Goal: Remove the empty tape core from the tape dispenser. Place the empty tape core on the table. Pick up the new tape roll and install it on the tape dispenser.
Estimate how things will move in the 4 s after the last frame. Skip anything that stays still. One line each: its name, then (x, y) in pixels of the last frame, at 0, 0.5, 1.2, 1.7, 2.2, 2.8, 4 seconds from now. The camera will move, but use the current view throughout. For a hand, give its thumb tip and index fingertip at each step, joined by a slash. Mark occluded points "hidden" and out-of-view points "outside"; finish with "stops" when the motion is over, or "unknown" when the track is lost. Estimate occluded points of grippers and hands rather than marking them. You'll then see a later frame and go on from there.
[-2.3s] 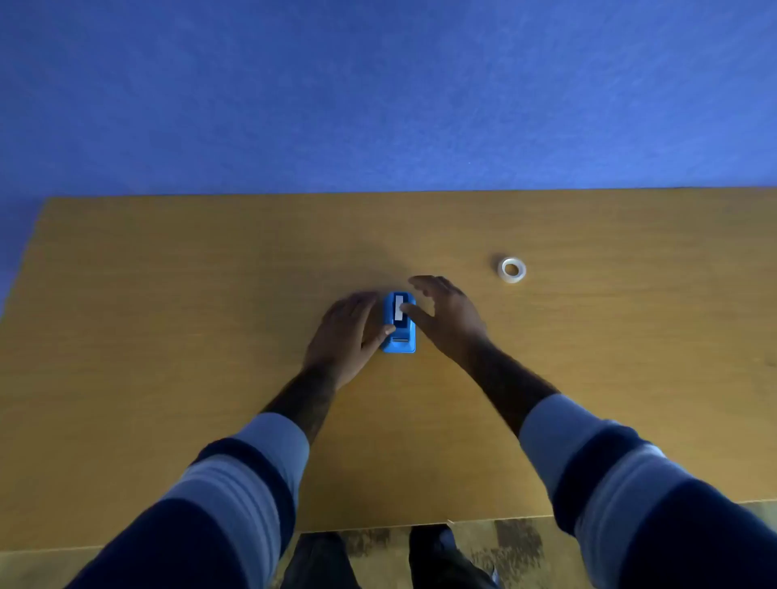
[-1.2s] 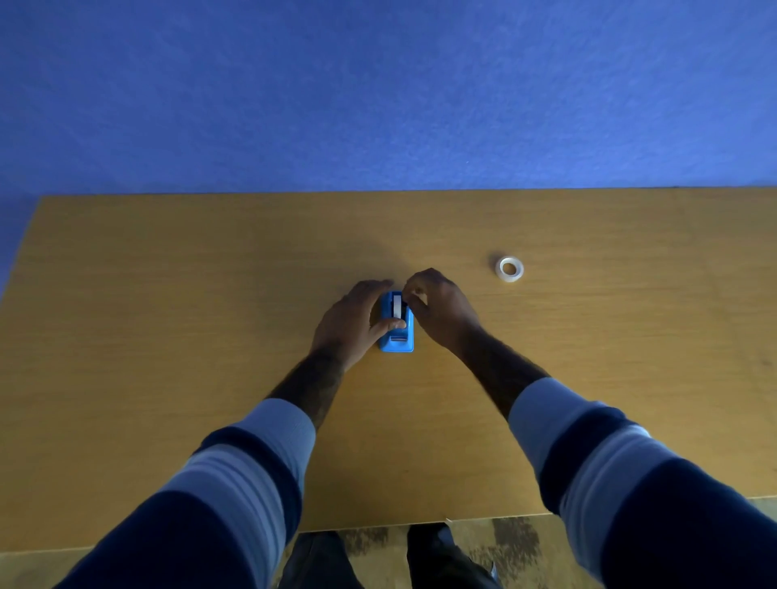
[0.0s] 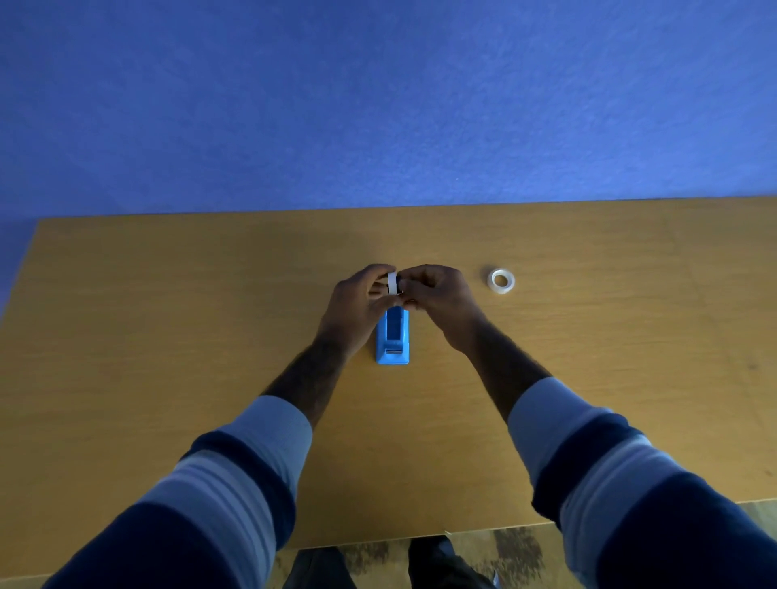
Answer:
white empty tape core: (392, 283) (399, 276) (380, 258) stops
clear tape roll: (501, 281) (501, 281) (501, 281) (501, 281) (501, 281) (499, 271) (410, 296)
small black dispenser spindle: (401, 285) (406, 277) (415, 300) (414, 302) (393, 297) (386, 293) (386, 297)
left hand: (400, 297)/(394, 269) (402, 290)/(405, 263) (386, 270)/(384, 242) (388, 265)/(379, 245) (392, 285)/(396, 294) (384, 297)/(386, 293) (384, 307)/(383, 294)
right hand: (405, 286)/(398, 283) (402, 287)/(408, 282) (416, 309)/(421, 301) (413, 309)/(418, 301) (396, 300)/(399, 296) (493, 278)/(501, 262) (406, 312)/(404, 281)

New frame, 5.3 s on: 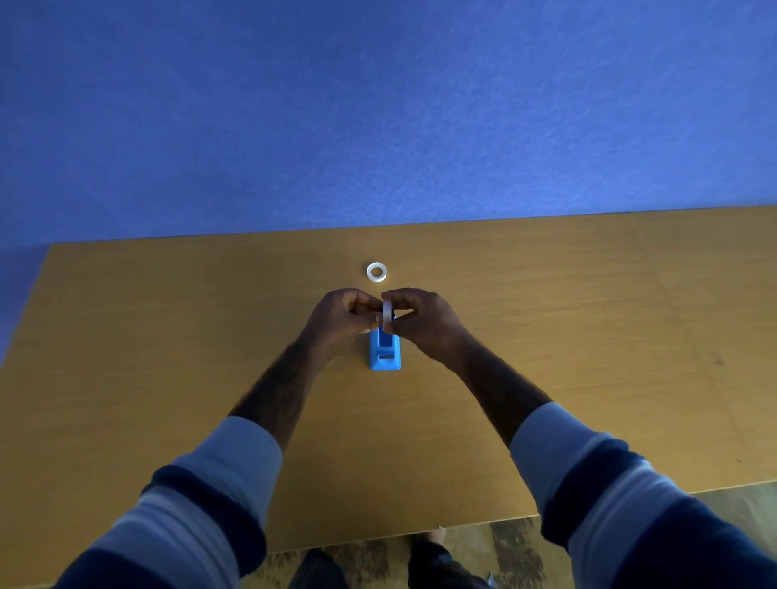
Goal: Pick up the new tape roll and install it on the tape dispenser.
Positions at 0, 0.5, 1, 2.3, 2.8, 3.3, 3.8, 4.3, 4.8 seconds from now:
left hand: (382, 320)/(380, 310) (369, 318)/(376, 300) (361, 318)/(374, 299) (381, 344)/(383, 312) stops
right hand: (386, 328)/(383, 301) (389, 331)/(384, 308) (390, 333)/(384, 310) (394, 329)/(392, 315) (391, 321)/(389, 317) (385, 328)/(393, 323) stops

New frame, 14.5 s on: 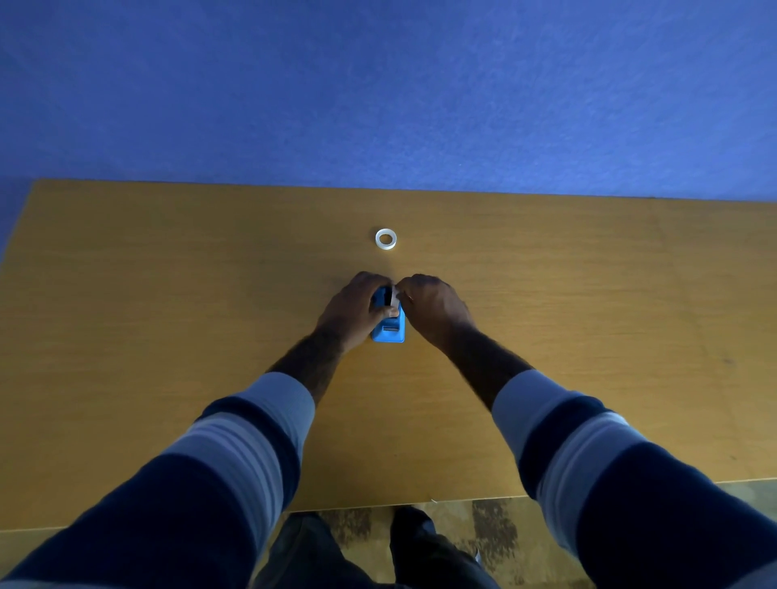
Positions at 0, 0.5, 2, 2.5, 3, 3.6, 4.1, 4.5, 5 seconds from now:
left hand: (393, 313)/(391, 290) (392, 313)/(389, 289) (391, 314)/(390, 287) (395, 310)/(393, 291) (383, 335)/(381, 278) (386, 342)/(387, 277) stops
right hand: (405, 298)/(404, 297) (402, 295)/(403, 293) (395, 286)/(400, 305) (388, 298)/(393, 303) (390, 305)/(390, 305) (388, 314)/(387, 313) (394, 324)/(398, 322) (391, 328)/(388, 332) (391, 336)/(388, 339)

